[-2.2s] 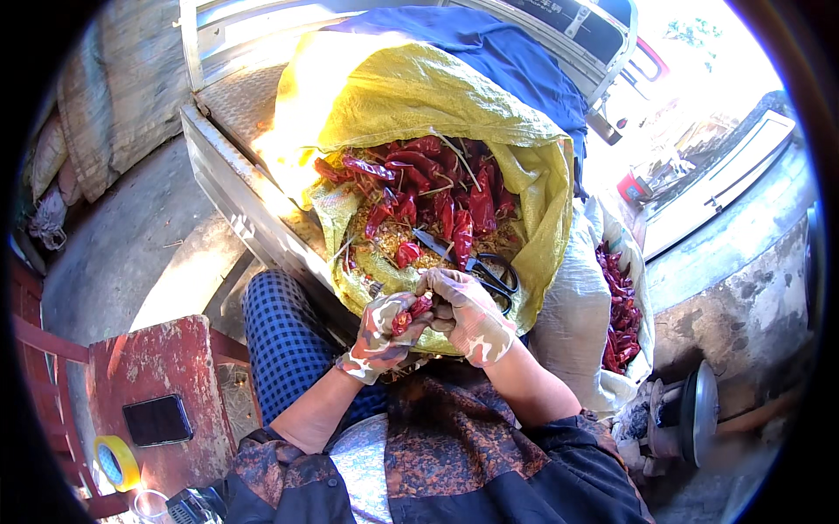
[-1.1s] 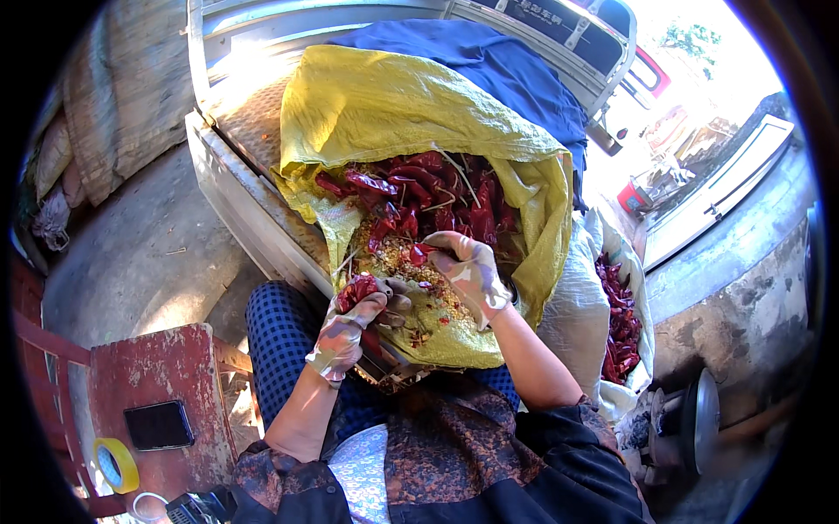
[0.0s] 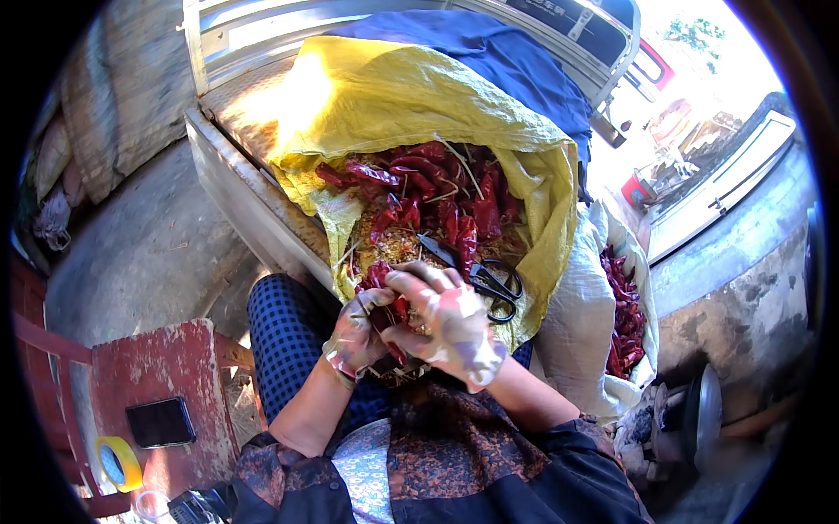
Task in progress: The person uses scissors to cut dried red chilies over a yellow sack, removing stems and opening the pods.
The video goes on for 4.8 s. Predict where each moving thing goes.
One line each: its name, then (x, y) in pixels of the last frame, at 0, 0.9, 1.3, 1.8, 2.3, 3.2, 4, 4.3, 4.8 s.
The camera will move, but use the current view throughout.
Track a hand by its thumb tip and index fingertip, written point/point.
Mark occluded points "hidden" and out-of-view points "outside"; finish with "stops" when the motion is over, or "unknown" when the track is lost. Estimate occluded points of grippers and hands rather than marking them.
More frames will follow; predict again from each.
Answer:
bunch of dried red chilies: (384, 291) (563, 251) hidden hidden hidden hidden hidden hidden hidden
dried red chili: (467, 244) (467, 244) (467, 244) (492, 230) (401, 284) (416, 309) (401, 293) (382, 277) (363, 270)
left hand: (379, 305)/(393, 284) (418, 328)/(446, 269) (352, 267)/(399, 254) (395, 292)/(416, 256) (401, 292)/(412, 281) (419, 319)/(426, 293) (396, 297)/(406, 291) (385, 288)/(391, 282) (377, 275)/(383, 266)
right hand: (397, 331)/(393, 277) (555, 259)/(565, 234) (541, 254)/(549, 230) (491, 258)/(502, 229) (434, 308)/(434, 288) (431, 308)/(426, 297) (429, 265)/(421, 261) (394, 213)/(413, 197) (418, 256)/(425, 248)

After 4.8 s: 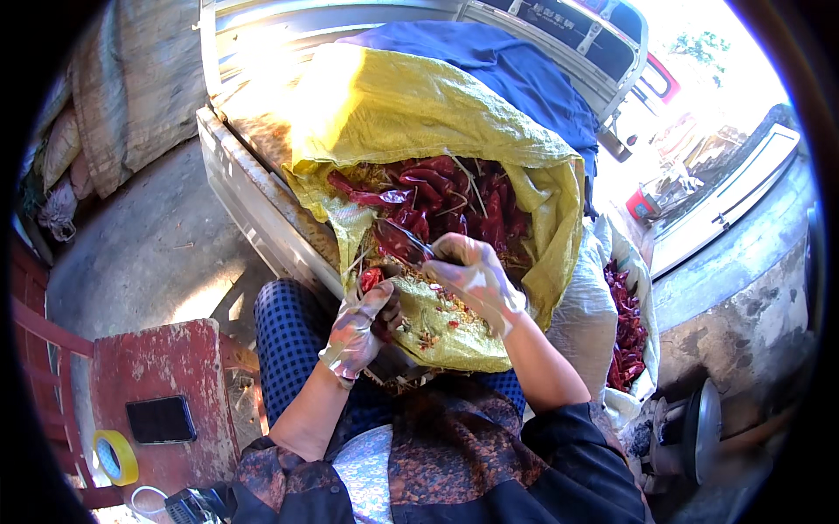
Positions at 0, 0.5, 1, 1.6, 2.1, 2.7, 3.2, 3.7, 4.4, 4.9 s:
dried red chili: (371, 280) (381, 290) (391, 306) (407, 321) (411, 324) (366, 301) (365, 293) (388, 306) (390, 316) (389, 319)
dark red dried chili: (397, 241) (398, 297) (405, 330) (418, 320) (427, 322) (383, 316) (383, 332) (398, 341) hidden hidden
dried red chili: (395, 228) (395, 228) (395, 228) (395, 228) (395, 228) (388, 234) (427, 278) (424, 304) (417, 319) (425, 320)
left hand: (384, 286)/(390, 277) (404, 303)/(403, 284) (408, 327)/(421, 306) (429, 332)/(437, 322) (434, 334)/(436, 327) (393, 321)/(393, 300) (386, 297)/(399, 292) (414, 313)/(429, 297) (423, 332)/(426, 309) (426, 333)/(426, 313)
right hand: (425, 268)/(431, 260) (417, 351)/(418, 341) (414, 301)/(409, 288) (430, 310)/(428, 311) (448, 285)/(445, 290) (405, 239)/(390, 225) (439, 305)/(425, 292) (434, 361)/(411, 353) (430, 312)/(428, 303) (445, 276)/(439, 287)

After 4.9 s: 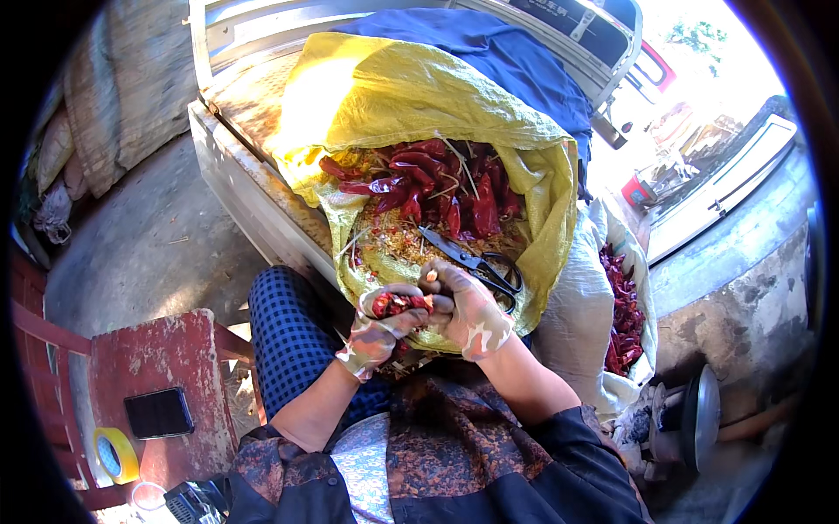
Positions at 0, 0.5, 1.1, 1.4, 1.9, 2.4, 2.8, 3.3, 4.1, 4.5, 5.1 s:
dried red chili: (417, 304) (389, 322) hidden hidden hidden hidden hidden hidden hidden hidden hidden
bunch of dried red chilies: hidden (375, 301) (403, 294) (609, 253) hidden hidden hidden hidden hidden hidden hidden
dried red chili: hidden hidden hidden (520, 286) (514, 285) (614, 259) hidden hidden hidden hidden hidden
large dried red chili: (485, 210) (485, 210) (485, 210) (485, 210) (485, 210) (485, 210) (478, 206) (621, 228) hidden hidden hidden
dried red chili: hidden hidden hidden hidden hidden hidden hidden hidden hidden (479, 251) (430, 268)
left hand: (418, 318)/(418, 297) (372, 290)/(382, 277) (404, 311)/(428, 270) (433, 302)/(464, 266) (420, 285)/(451, 261) (404, 282)/(433, 260) (401, 287)/(433, 267) (403, 289)/(434, 270) (399, 293)/(431, 273) (407, 283)/(436, 270) (409, 282)/(431, 277)
right hand: (436, 260)/(431, 271) (427, 320)/(429, 294) (410, 338)/(420, 266) (625, 276)/(626, 237) (534, 289)/(542, 265) (612, 250)/(620, 238) (474, 228)/(493, 208) (628, 236)/(622, 230) (492, 235)/(487, 224) (494, 252)/(484, 241) (477, 258)/(468, 226)

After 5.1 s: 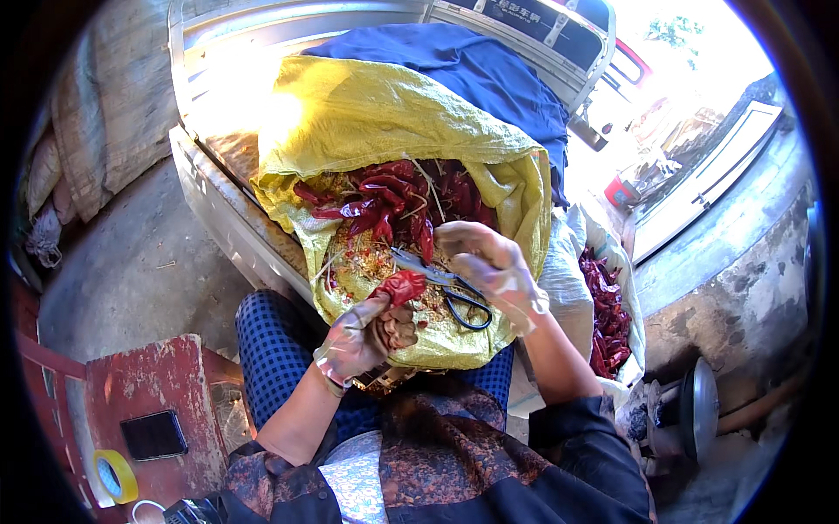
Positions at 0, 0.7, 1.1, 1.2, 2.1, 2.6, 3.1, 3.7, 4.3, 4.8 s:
dried red chili: (401, 287) (392, 315) (402, 323) (402, 332) (391, 343) (355, 329) (333, 335) (342, 326) (356, 331) (341, 332)
dried red chili: (423, 237) (423, 237) (423, 237) (423, 237) (423, 237) (423, 237) (409, 239) (403, 271) (369, 329) (346, 335)
left hand: (381, 302)/(403, 295) (382, 325)/(404, 316) (401, 346)/(407, 312) (403, 351)/(405, 314) (404, 332)/(410, 327) (360, 319)/(370, 312) (341, 326)/(343, 321) (357, 307)/(364, 287) (374, 311)/(380, 316) (338, 298)/(349, 304)
right hand: (444, 275)/(434, 244) (417, 318)/(404, 292) (416, 316)/(408, 303) (414, 322)/(404, 308) (405, 311)/(402, 307) (419, 302)/(412, 303) (415, 246)/(402, 241) (414, 251)/(408, 251) (384, 304)/(377, 299) (401, 255)/(401, 254)

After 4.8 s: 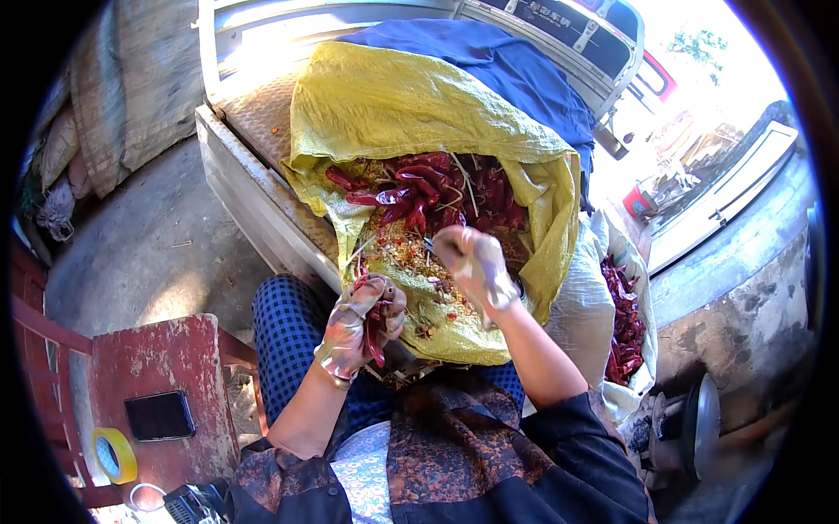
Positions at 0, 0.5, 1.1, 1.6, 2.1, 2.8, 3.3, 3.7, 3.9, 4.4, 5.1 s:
dried red chili: (371, 318) (370, 318) (372, 315) (369, 281) hidden hidden hidden hidden hidden hidden hidden
dried red chili: hidden hidden (430, 194) (417, 285) (399, 295) (398, 314) (409, 314) (403, 313) (404, 315) (414, 325) (387, 301)
left hand: (371, 283)/(382, 290) (384, 297)/(396, 282) (382, 296)/(396, 284) (389, 280)/(394, 264) (416, 307)/(422, 288) (415, 332)/(424, 308) (415, 332)/(423, 315) (422, 322)/(430, 310) (415, 323)/(421, 313) (427, 333)/(431, 326) (394, 309)/(402, 307)
right hand: (437, 245)/(436, 244) (435, 209)/(437, 205) (443, 192)/(442, 180) (435, 262)/(434, 261) (418, 286)/(415, 276) (424, 324)/(408, 307) (426, 299)/(418, 278) (426, 309)/(418, 295) (431, 290)/(424, 292) (462, 263)/(455, 265) (477, 213)/(473, 202)

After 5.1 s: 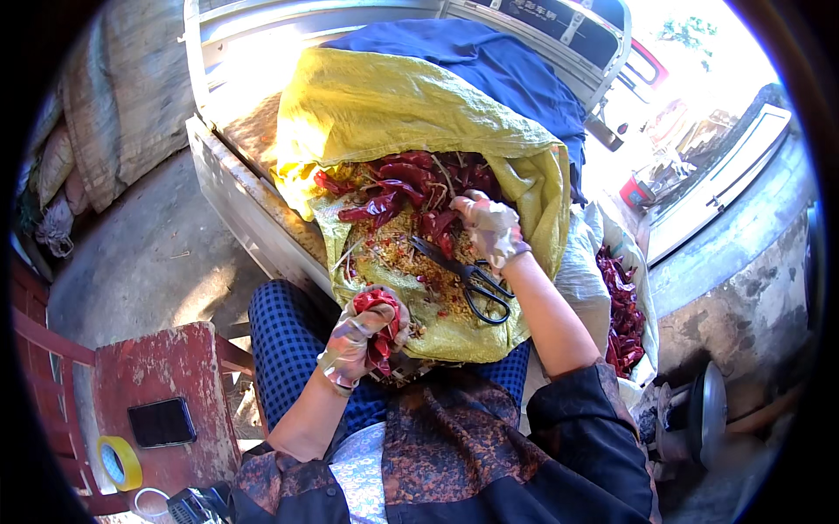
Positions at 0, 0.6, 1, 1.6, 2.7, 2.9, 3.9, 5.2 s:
black-handled scissors: (465, 272) (465, 272) (465, 272) (465, 272) (465, 272) (465, 272) (465, 272) (496, 299)
dried red chili: (375, 303) (391, 310) (384, 308) (393, 318) (402, 332) (386, 317) (380, 297) (369, 299)
dried red chili: (439, 229) (439, 229) (439, 229) (439, 229) (439, 229) (439, 229) (416, 289) (396, 301)
left hand: (382, 310)/(390, 308) (406, 333)/(412, 307) (405, 327)/(413, 281) (409, 337)/(413, 308) (422, 345)/(423, 331) (407, 331)/(408, 314) (402, 314)/(398, 295) (379, 316)/(389, 295)
right hand: (465, 211)/(461, 200) (426, 303)/(419, 291) (426, 294)/(422, 275) (411, 302)/(411, 299) (422, 290)/(419, 301) (432, 288)/(428, 293) (419, 312)/(411, 302) (502, 308)/(500, 312)

